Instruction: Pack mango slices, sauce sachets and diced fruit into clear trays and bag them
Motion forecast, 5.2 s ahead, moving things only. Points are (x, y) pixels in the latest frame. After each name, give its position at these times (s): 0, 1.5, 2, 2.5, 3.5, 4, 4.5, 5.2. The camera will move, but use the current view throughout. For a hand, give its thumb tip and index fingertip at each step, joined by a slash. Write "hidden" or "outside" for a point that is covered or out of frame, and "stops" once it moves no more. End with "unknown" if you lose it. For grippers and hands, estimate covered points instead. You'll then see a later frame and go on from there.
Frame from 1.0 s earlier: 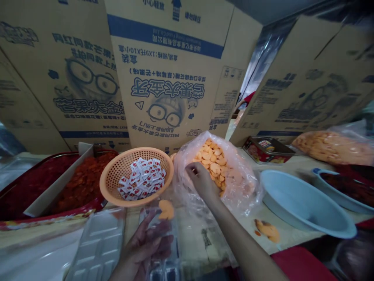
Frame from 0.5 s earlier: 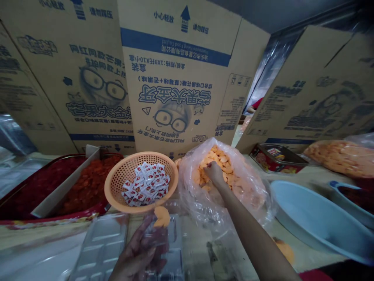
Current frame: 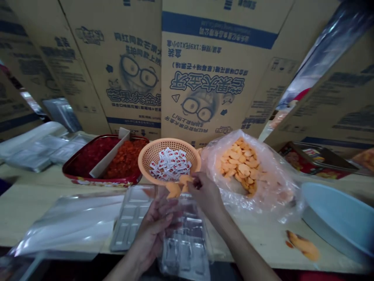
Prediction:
clear compartment tray: (178, 219) (115, 199) (109, 198) (104, 195) (87, 210) (56, 212) (58, 206) (53, 206)
mango slice: (173, 190) (103, 186) (98, 186) (99, 182) (75, 193) (34, 200) (31, 198) (25, 198)
mango slice: (185, 181) (115, 181) (109, 181) (109, 177) (90, 187) (51, 191) (47, 188) (43, 187)
white and red sauce sachet: hidden hidden hidden hidden (73, 214) (37, 218) (38, 212) (34, 211)
white and red sauce sachet: hidden hidden hidden hidden (96, 201) (66, 200) (63, 195) (59, 193)
left hand: (172, 213)/(163, 191) (100, 205)/(100, 188) (96, 211)/(93, 188) (101, 215)/(96, 186) (62, 231)/(69, 198) (34, 230)/(29, 206) (37, 223)/(30, 202) (33, 222)/(24, 203)
right hand: (191, 181)/(191, 177) (151, 165)/(152, 159) (155, 160)/(156, 160) (102, 199)/(99, 198) (101, 184)/(91, 179) (126, 173)/(123, 171) (85, 184)/(89, 182) (124, 175)/(122, 172)

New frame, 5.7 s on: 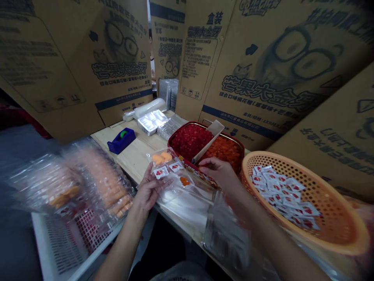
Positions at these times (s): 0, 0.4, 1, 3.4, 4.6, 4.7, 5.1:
clear compartment tray: (172, 174) (171, 174) (169, 175) (176, 174) (168, 166) (168, 166) (168, 169)
mango slice: (157, 159) (158, 160) (156, 159) (167, 158) (156, 152) stops
mango slice: (167, 157) (167, 157) (165, 157) (176, 156) (164, 149) stops
white and red sauce sachet: (161, 173) (162, 173) (160, 173) (167, 171) (159, 164) stops
white and red sauce sachet: (176, 167) (177, 167) (174, 167) (183, 166) (173, 159) stops
portion of orange diced fruit: (185, 181) (184, 181) (184, 182) (190, 182) (182, 172) (182, 173) (182, 175)
portion of orange diced fruit: hidden (166, 192) (166, 192) (171, 191) (165, 181) (165, 182) (165, 184)
left hand: (164, 183)/(155, 161) (165, 184)/(155, 161) (161, 183)/(153, 162) (168, 183)/(163, 161) (159, 172)/(152, 155) stops
right hand: (201, 167)/(200, 165) (171, 186)/(166, 187) (209, 162)/(202, 161) outside (196, 138)/(195, 140) (191, 138)/(191, 140) (194, 141)/(189, 138)

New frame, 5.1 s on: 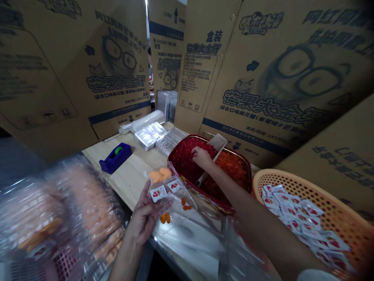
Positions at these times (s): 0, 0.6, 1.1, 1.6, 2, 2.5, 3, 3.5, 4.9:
clear compartment tray: (169, 197) (179, 218) (186, 235) (193, 239) (189, 245) (185, 247) (186, 243) (185, 242) (205, 255)
mango slice: (155, 176) (167, 195) (176, 204) (182, 209) (180, 214) (177, 215) (178, 214) (177, 213) (202, 229)
mango slice: (165, 173) (178, 193) (188, 205) (195, 208) (193, 215) (190, 216) (190, 214) (189, 215) (213, 230)
white and red sauce sachet: (158, 194) (168, 215) (175, 228) (180, 233) (177, 239) (174, 240) (174, 238) (174, 237) (193, 248)
white and red sauce sachet: (175, 186) (187, 210) (196, 223) (202, 229) (197, 237) (194, 239) (195, 236) (193, 236) hidden
portion of orange diced fruit: (186, 205) (197, 229) (210, 256) (215, 266) (209, 275) (205, 278) (205, 273) (204, 270) hidden
portion of orange diced fruit: (165, 218) (174, 251) (179, 268) (183, 274) outside outside (175, 280) (175, 278) hidden
portion of red diced fruit: hidden (191, 239) (193, 250) (198, 257) (193, 266) (189, 268) (189, 264) (189, 261) hidden
left hand: (159, 205)/(151, 180) (169, 235)/(161, 195) (176, 249)/(170, 206) (181, 255)/(175, 211) (175, 261)/(171, 214) (172, 264)/(168, 214) (173, 259)/(168, 211) (174, 256)/(171, 213) outside/(230, 244)
right hand: (195, 158)/(190, 154) (188, 248)/(177, 242) (243, 255)/(235, 233) (247, 233)/(244, 219) (247, 227)/(241, 224) (236, 219)/(237, 219) (239, 223)/(237, 224) (239, 222)/(240, 222) outside

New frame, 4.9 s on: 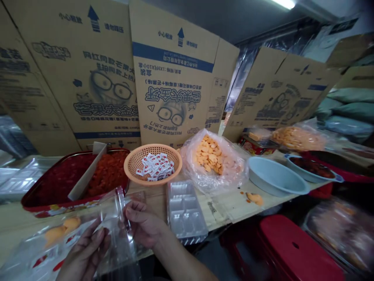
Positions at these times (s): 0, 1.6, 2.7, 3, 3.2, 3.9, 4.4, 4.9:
clear compartment tray: (64, 251) (56, 258) (46, 257) (52, 258) (81, 247) (118, 216) (127, 207) (130, 202)
mango slice: (54, 235) (47, 238) (25, 238) (37, 231) (74, 216) (118, 189) (132, 180) (134, 177)
mango slice: (71, 225) (64, 227) (47, 226) (58, 221) (92, 210) (129, 191) (140, 183) (143, 181)
white and red sauce sachet: (42, 260) hidden (25, 268) (29, 266) (66, 245) (108, 207) (120, 193) (123, 191)
white and red sauce sachet: hidden hidden (59, 242) (69, 240) (97, 231) (127, 209) (137, 200) (139, 199)
portion of orange diced fruit: hidden (78, 258) (69, 263) (76, 267) (96, 266) (119, 237) (128, 226) (130, 224)
portion of orange diced fruit: hidden outside outside outside outside (92, 237) (104, 220) (108, 216)
portion of red diced fruit: hidden (58, 268) (52, 272) (56, 276) (81, 266) (110, 230) (121, 215) (124, 213)
clear tray lid: (119, 234) hidden (36, 258) (38, 263) (69, 251) (111, 218) (120, 209) (123, 203)
left hand: (105, 235)/(100, 219) (30, 251)/(9, 248) (24, 246)/(8, 245) (35, 241)/(40, 229) (56, 224)/(69, 215) (74, 219)/(73, 217) (73, 252)/(82, 230) (68, 247)/(76, 240)

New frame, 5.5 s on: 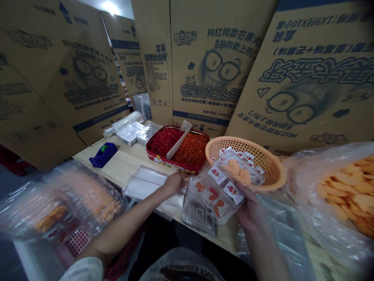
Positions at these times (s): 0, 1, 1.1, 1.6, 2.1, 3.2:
clear compartment tray: (222, 187) (220, 184) (224, 179) (230, 151) (226, 153) (196, 170)
mango slice: (233, 167) (231, 165) (237, 163) (251, 142) (248, 145) (206, 152)
mango slice: (244, 176) (242, 175) (246, 173) (258, 155) (254, 158) (217, 158)
white and red sauce sachet: (217, 174) (215, 171) (219, 166) (225, 138) (223, 143) (189, 163)
white and red sauce sachet: (233, 192) (230, 189) (233, 185) (233, 159) (229, 163) (206, 177)
portion of orange diced fruit: (219, 207) (215, 203) (214, 197) (206, 165) (204, 167) (195, 198)
portion of orange diced fruit: (200, 187) (198, 182) (199, 175) (200, 141) (201, 144) hidden
portion of red diced fruit: (213, 194) (209, 189) (211, 184) (205, 152) (204, 155) (188, 185)
clear tray lid: (222, 187) (220, 183) (224, 178) (230, 150) (226, 153) (196, 169)
clear plastic packaging bag: (157, 187) (161, 183) (160, 181) (166, 197) (168, 211) (159, 222)
left hand: (185, 183)/(186, 178) (170, 168)/(169, 172) (170, 164)/(166, 170) (177, 185)/(170, 178) (177, 190)/(171, 182) (173, 179)/(173, 181)
right hand: (236, 183)/(239, 173) (233, 180)/(236, 172) (237, 177)/(240, 169) (242, 154)/(244, 144) (236, 159)/(238, 150) (208, 169)/(207, 159)

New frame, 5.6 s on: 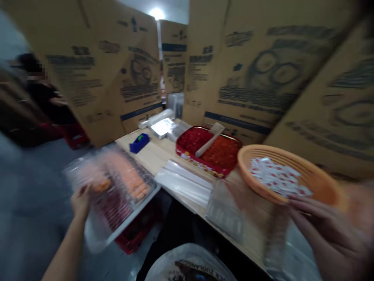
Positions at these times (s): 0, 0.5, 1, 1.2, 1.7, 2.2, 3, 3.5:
clear compartment tray: hidden (316, 267) (316, 267) (318, 271) outside outside outside outside
mango slice: hidden hidden hidden hidden hidden hidden outside (361, 242)

